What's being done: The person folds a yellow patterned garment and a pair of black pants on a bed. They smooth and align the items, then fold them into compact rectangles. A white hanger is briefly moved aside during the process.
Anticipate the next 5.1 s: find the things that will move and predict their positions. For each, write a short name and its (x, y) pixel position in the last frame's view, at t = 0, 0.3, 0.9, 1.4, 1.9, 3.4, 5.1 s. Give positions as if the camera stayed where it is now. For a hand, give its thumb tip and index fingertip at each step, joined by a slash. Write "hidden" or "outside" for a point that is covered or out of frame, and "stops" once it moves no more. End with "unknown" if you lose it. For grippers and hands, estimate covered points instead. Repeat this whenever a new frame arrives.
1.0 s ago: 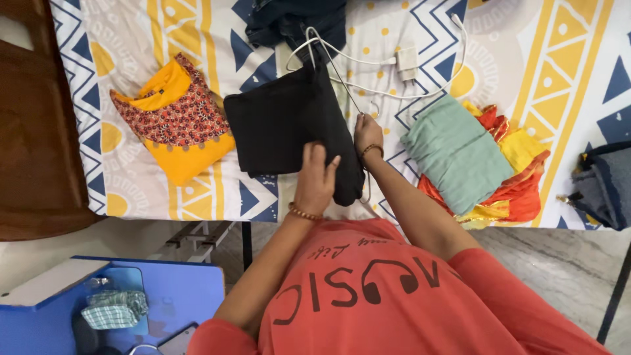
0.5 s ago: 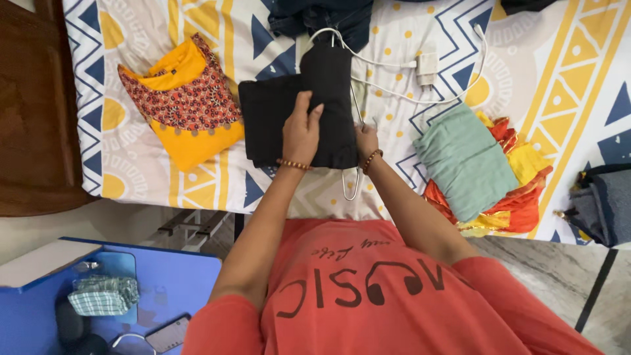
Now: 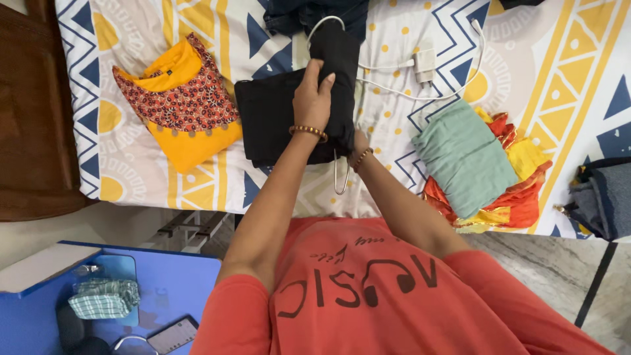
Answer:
folded black pants: (296, 110) (299, 108) (302, 113) (305, 115) (307, 119) (298, 148) (253, 154)
thin wire hanger: (347, 148) (350, 154) (377, 122) (377, 122) (374, 127) (365, 152) (317, 135)
white charger with cable: (425, 65) (425, 65) (425, 65) (425, 65) (425, 65) (413, 75) hidden
left hand: (331, 74)/(320, 63) (342, 63)/(332, 51) (266, 130)/(256, 123) (267, 136)/(258, 131) (269, 143)/(257, 140) (278, 164)/(270, 157) (229, 163)/(219, 158)
right hand: (351, 129)/(342, 124) (357, 131)/(349, 130) (382, 121)/(373, 125) (381, 124)/(375, 131) (376, 128)/(371, 137) (362, 84)/(369, 80) unknown

